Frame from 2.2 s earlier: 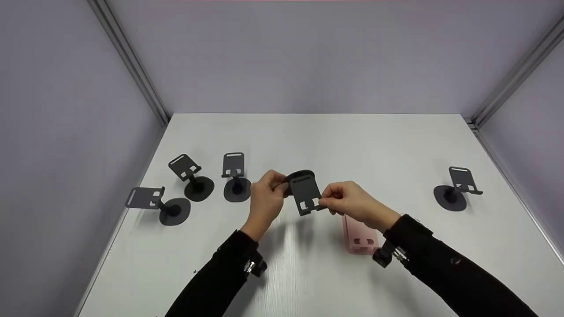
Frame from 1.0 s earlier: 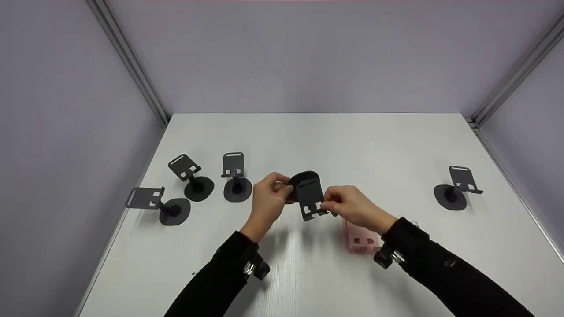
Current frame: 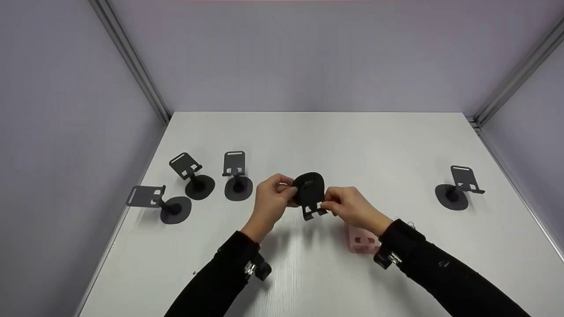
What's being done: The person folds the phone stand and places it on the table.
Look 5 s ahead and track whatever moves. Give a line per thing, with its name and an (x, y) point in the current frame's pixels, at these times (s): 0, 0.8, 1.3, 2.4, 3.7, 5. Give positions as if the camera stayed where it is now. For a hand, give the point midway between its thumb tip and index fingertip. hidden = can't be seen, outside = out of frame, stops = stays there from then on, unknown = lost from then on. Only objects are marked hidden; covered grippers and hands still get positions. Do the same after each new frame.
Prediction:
dark gray phone stand with round base: (309, 194) (309, 195) (305, 202) (291, 232) (284, 231) (282, 231)
left hand: (296, 188) (297, 190) (291, 196) (280, 223) (268, 216) (225, 173)
right hand: (323, 208) (323, 210) (319, 215) (380, 192) unknown

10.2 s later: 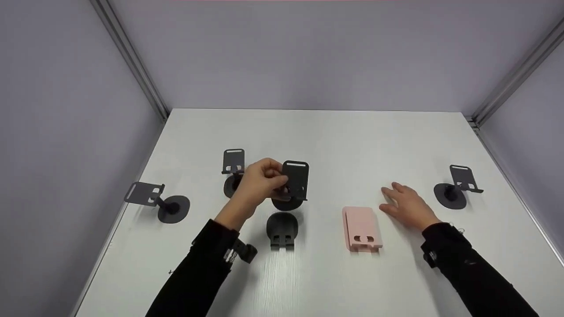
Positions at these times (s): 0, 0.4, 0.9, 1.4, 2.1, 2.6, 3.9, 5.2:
dark gray phone stand with round base: (292, 186) (302, 185) (313, 189) (317, 194) (320, 195) (316, 191) (311, 199) (313, 202)
left hand: (285, 176) (295, 178) (305, 186) (310, 191) (310, 191) (294, 181) (297, 193) (298, 189)
right hand: (381, 197) (368, 183) (338, 174) (329, 186) (330, 185) (329, 183) (324, 190) (321, 195)

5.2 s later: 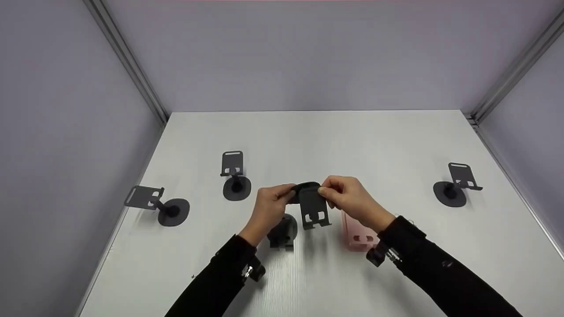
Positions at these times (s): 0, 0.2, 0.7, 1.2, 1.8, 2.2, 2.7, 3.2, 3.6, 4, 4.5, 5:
right hand: (319, 195) (318, 196) (320, 200) (319, 201) (317, 203) (318, 212) stops

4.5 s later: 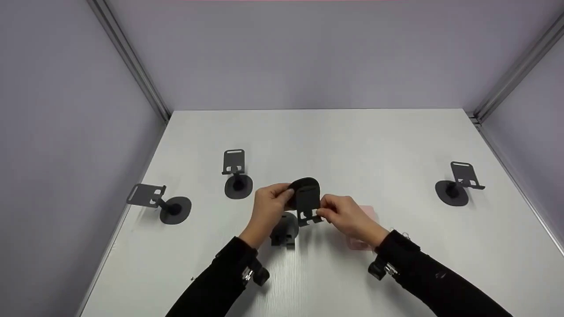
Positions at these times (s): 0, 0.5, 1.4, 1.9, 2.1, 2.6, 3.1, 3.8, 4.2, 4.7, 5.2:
dark gray phone stand with round base: (306, 198) (306, 198) (305, 198) (296, 195) (288, 198) (248, 209) (229, 222) (226, 223) stops
left hand: (295, 190) (296, 191) (295, 191) (286, 189) (278, 190) (239, 197) (219, 209) (211, 211) (209, 210) (211, 207) (183, 187)
right hand: (318, 214) (318, 213) (316, 213) (310, 210) (314, 209) (334, 201) (359, 193) (381, 202) (381, 203) unknown

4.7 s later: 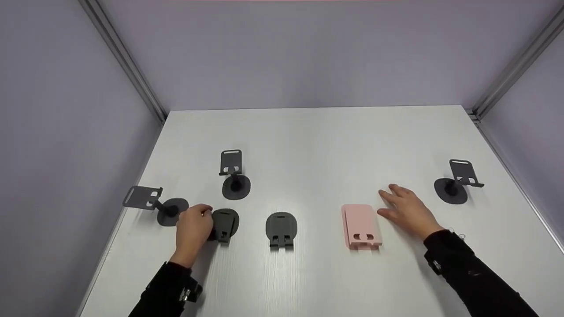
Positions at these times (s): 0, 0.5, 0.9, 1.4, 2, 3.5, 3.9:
dark gray phone stand with round base: (157, 204) (157, 204) (157, 204) (157, 206) (157, 208) (182, 163) (213, 159)
left hand: (208, 209) (180, 189) (151, 184) (139, 194) (136, 200) (160, 147) (194, 144)

